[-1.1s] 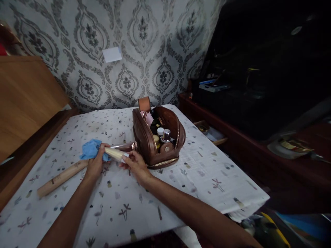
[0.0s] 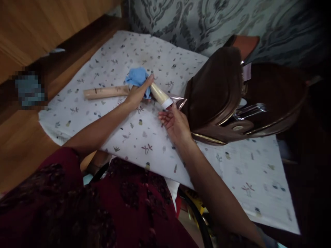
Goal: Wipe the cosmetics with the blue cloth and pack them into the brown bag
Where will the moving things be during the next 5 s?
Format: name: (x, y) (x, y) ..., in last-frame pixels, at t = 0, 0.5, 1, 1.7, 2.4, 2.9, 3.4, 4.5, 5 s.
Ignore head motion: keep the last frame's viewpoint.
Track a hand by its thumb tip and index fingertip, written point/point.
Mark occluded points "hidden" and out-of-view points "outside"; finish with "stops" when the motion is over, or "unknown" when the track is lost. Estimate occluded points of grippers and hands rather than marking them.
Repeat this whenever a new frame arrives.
blue cloth: (138, 78) (138, 76) (137, 79) (139, 78) (138, 76) (137, 74) (141, 74) (148, 78) (151, 79)
cream tube with white cap: (160, 95) (161, 94) (161, 96) (162, 98) (163, 98) (161, 99) (163, 97) outside (326, 94)
left hand: (151, 73)/(152, 84) (151, 75)/(155, 85) (156, 74)/(155, 84) (157, 75)/(158, 84) (153, 74)/(159, 83) (153, 75)/(159, 82) (160, 75)/(162, 81) (167, 80)/(165, 82) (171, 84)/(166, 87)
right hand: (172, 100)/(166, 108) (171, 102)/(166, 107) (171, 101)/(168, 108) (175, 100)/(169, 105) (166, 104)/(168, 104) (169, 101)/(165, 107) (171, 102)/(171, 103) outside outside

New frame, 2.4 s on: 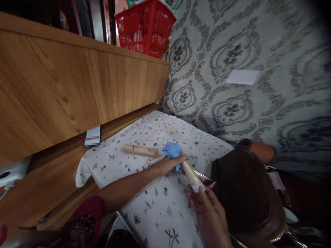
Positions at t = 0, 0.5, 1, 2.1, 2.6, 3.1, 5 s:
blue cloth: (172, 151) (172, 151) (177, 152) (182, 158) (186, 160) (186, 161) hidden
cream tube with white cap: (192, 176) (190, 176) (191, 175) outside outside outside (316, 239)
left hand: (187, 157)/(188, 160) (187, 158)/(189, 161) (193, 160)/(191, 162) (199, 167)/(195, 164) (203, 172)/(195, 168) (205, 174)/(196, 169) unknown
right hand: (197, 186)/(196, 183) (198, 182)/(193, 185) (203, 187)/(200, 185) outside outside outside (197, 204)/(198, 191)

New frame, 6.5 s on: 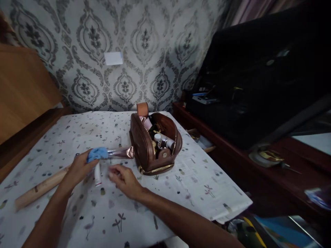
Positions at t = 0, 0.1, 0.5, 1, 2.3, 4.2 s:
blue cloth: (97, 154) (99, 154) (105, 151) (102, 152) (108, 161) (104, 155)
slim white tube: (97, 174) (104, 169) (114, 160) (108, 165) (114, 152) (113, 158)
right hand: (108, 174)/(106, 170) (107, 174)/(104, 172) (117, 166)/(115, 163) (105, 175)/(108, 167) (112, 163)/(120, 172) (113, 170)/(112, 167)

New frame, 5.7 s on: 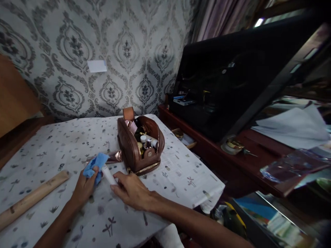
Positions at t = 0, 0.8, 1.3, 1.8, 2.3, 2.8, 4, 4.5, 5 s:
blue cloth: (96, 165) (102, 165) (100, 167) (101, 167) (102, 166) (104, 167) (75, 157) (95, 160) (104, 167)
slim white tube: (109, 176) (146, 137) (137, 138) (138, 138) (139, 138) (138, 139) hidden hidden hidden
shiny rose-gold tube: (113, 157) (113, 157) (113, 157) (113, 157) (113, 157) (113, 157) (113, 157) (113, 157) (108, 165)
left hand: (101, 165)/(97, 175) (107, 160)/(103, 173) (105, 163)/(101, 175) (106, 164)/(100, 175) (107, 164)/(102, 179) (109, 163)/(102, 177) (80, 157)/(81, 158) (91, 165)/(94, 157) (108, 166)/(105, 171)
right hand: (112, 187)/(112, 184) (147, 144)/(145, 140) (143, 145)/(139, 146) (142, 150)/(138, 151) (145, 148)/(139, 147) (144, 148)/(141, 151) (108, 181)/(105, 177) (109, 175)/(105, 166) (105, 181)/(107, 170)

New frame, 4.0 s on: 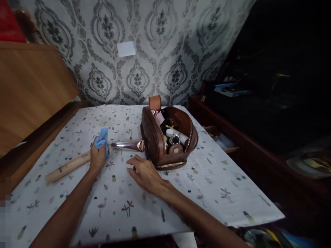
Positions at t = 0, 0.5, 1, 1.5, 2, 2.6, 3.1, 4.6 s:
blue cloth: (102, 140) (118, 146) (126, 155) (119, 148) (108, 148) (105, 146) (130, 157) (127, 157)
shiny rose-gold tube: (127, 145) (127, 145) (130, 153) (125, 162) (122, 159) (122, 155) (123, 155) (129, 161)
left hand: (107, 141)/(107, 141) (115, 150)/(118, 142) (130, 154)/(127, 158) (120, 145)/(119, 143) (109, 144)/(109, 144) (103, 142)/(104, 141) (126, 155)/(128, 154) (132, 156)/(129, 156)
right hand: (129, 169)/(126, 164) (130, 162)/(127, 153) (126, 167)/(129, 157) (124, 170)/(121, 155) (122, 174)/(123, 156) (126, 161)/(128, 156) (126, 164)/(127, 158) (125, 166)/(129, 157)

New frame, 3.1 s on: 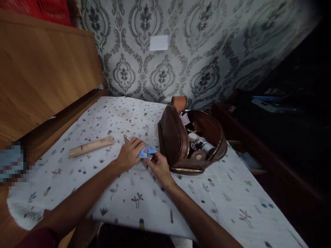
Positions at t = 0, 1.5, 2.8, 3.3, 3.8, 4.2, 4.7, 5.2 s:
blue cloth: (147, 152) (143, 151) (133, 144) (135, 145) (133, 144) (133, 143) (135, 144) (131, 141)
shiny rose-gold tube: (141, 148) (142, 156) (138, 154) stops
left hand: (144, 149)/(145, 149) (149, 151)/(144, 151) (138, 142)/(136, 143) (138, 142)/(136, 145) (137, 140)/(134, 145) (137, 139)/(133, 145) (139, 142)/(136, 145) (134, 137)/(133, 139)

